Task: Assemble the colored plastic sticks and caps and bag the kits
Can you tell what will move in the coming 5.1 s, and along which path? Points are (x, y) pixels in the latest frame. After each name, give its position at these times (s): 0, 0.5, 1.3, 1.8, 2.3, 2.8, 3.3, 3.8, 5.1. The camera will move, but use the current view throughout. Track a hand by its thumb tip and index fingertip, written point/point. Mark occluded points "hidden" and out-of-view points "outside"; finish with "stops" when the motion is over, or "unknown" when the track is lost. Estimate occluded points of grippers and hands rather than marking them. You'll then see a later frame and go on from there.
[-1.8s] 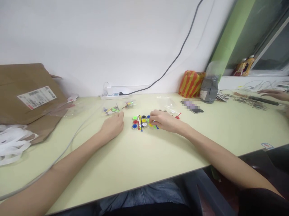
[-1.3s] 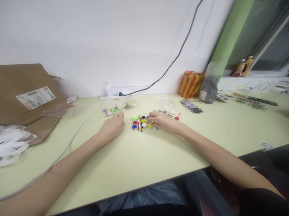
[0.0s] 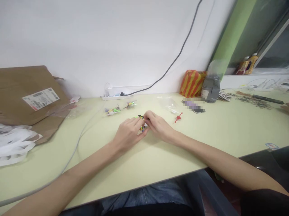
black plastic stick: (142, 117) (144, 122) (145, 118) (145, 123) (152, 123) (149, 119) (160, 109) (159, 110) (158, 114)
black round cap: hidden hidden (144, 120) (143, 123) (141, 127) (141, 123) (160, 113) (159, 115) hidden
left hand: (146, 128)/(142, 128) (146, 128)/(141, 127) (145, 127)/(143, 124) (144, 126)/(142, 127) (142, 128)/(143, 129) (145, 126)/(143, 121) (130, 116)/(131, 114) (128, 122)/(128, 121) (128, 122)/(129, 121)
right hand: (146, 119)/(146, 122) (145, 124)/(143, 122) (145, 119)/(146, 121) (144, 122)/(146, 123) (148, 121)/(151, 123) (142, 125)/(145, 124) (162, 113)/(160, 113) (160, 115)/(159, 115) (154, 109)/(156, 118)

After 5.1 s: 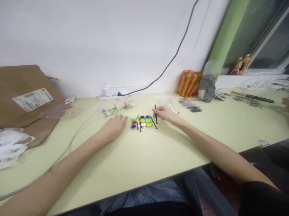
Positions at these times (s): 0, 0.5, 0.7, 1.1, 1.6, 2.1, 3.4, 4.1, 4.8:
black plastic stick: (156, 114) (155, 120) (156, 121) (155, 123) (156, 125) (155, 122) stops
red plastic stick: (178, 113) (178, 113) (178, 113) (178, 113) (178, 113) (178, 113) (178, 113) (178, 113) (161, 105)
red round cap: (175, 117) (175, 117) (175, 117) (175, 117) (175, 117) (175, 117) (175, 117) (175, 117) (158, 120)
right hand: (151, 109)/(154, 118) (149, 115)/(155, 121) (150, 115)/(156, 120) (154, 113)/(155, 115) (153, 123)/(155, 123) (155, 120)/(156, 121) (155, 119)/(158, 124) (176, 110)/(173, 110) (164, 110)/(164, 109)

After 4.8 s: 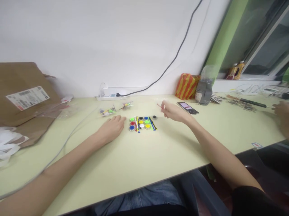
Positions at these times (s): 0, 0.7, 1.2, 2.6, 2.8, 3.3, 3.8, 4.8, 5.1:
red plastic stick: (160, 107) (141, 124) (142, 121) hidden hidden hidden hidden hidden (158, 111)
red round cap: (161, 121) (141, 125) (138, 124) (156, 120) stops
left hand: (123, 123)/(125, 120) (142, 129)/(141, 126) (139, 128)/(140, 123) (123, 121)/(123, 116) stops
right hand: (163, 112)/(162, 111) (142, 120)/(144, 124) (140, 125)/(143, 126) (156, 121)/(157, 119) (157, 122)/(157, 117) (157, 122)/(157, 120) (160, 119)/(157, 119) (157, 123)/(158, 121) (157, 117)/(160, 119)

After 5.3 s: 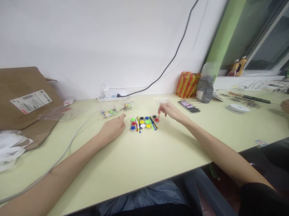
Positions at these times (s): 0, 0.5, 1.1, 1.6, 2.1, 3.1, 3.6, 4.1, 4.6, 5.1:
red plastic stick: (159, 112) (154, 116) (154, 127) (154, 128) (155, 126) (154, 125) stops
white plastic stick: hidden hidden hidden hidden hidden hidden hidden (168, 109) (148, 112) (141, 124)
white round cap: hidden hidden hidden hidden hidden hidden hidden (169, 109) (149, 114) (139, 127)
left hand: (124, 122)/(125, 118) (124, 122)/(125, 119) (124, 123)/(125, 121) (124, 123)/(125, 121) (124, 122)/(125, 121) (124, 123)/(126, 121) (124, 123)/(125, 121) (124, 123)/(125, 121) (129, 120)/(133, 113) (141, 129)/(138, 130)
right hand: (159, 103)/(160, 114) (159, 109)/(160, 114) (157, 113)/(157, 109) (154, 127)/(154, 127) (154, 124)/(154, 125) (152, 123)/(152, 124) (169, 114)/(168, 112) (170, 111)/(168, 110) (149, 114)/(148, 115) (140, 126)/(142, 128)

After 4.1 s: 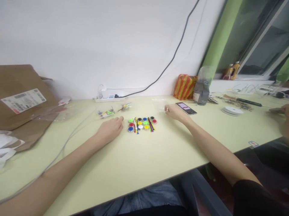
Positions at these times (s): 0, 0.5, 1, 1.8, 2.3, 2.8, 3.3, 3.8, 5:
white plastic stick: (166, 110) (147, 113) (139, 125) (139, 125) (153, 119) (152, 123) hidden hidden (153, 125)
white round cap: (167, 111) (148, 116) (137, 128) (137, 138) (139, 134) (139, 134) (135, 129) (137, 126) (158, 124)
left hand: (122, 124)/(123, 122) (127, 122)/(131, 114) (139, 130)/(136, 131) (138, 137)/(135, 140) (139, 135)/(139, 135) (140, 135)/(138, 134) (141, 134)/(133, 130) (138, 131)/(134, 121) (120, 123)/(115, 128)
right hand: (168, 113)/(166, 112) (147, 115)/(146, 116) (138, 127)/(140, 130) (141, 126)/(144, 130) (149, 113)/(153, 121) (148, 117)/(153, 123) (138, 129)/(137, 132) (140, 126)/(141, 128) (159, 126)/(160, 126)

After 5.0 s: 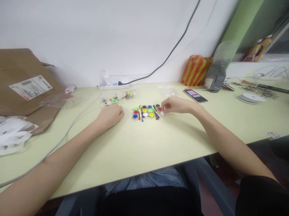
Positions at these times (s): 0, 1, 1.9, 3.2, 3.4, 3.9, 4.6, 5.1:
small clear plastic bag: (129, 94) (129, 94) (133, 94) (168, 89) (168, 93) (164, 91) hidden hidden
right hand: (163, 114)/(165, 114) (160, 98)/(159, 99) (140, 94)/(142, 94) (169, 84)/(167, 85) (169, 93)/(166, 92) (160, 97)/(161, 93) (136, 100)/(133, 95) (139, 95)/(136, 95)

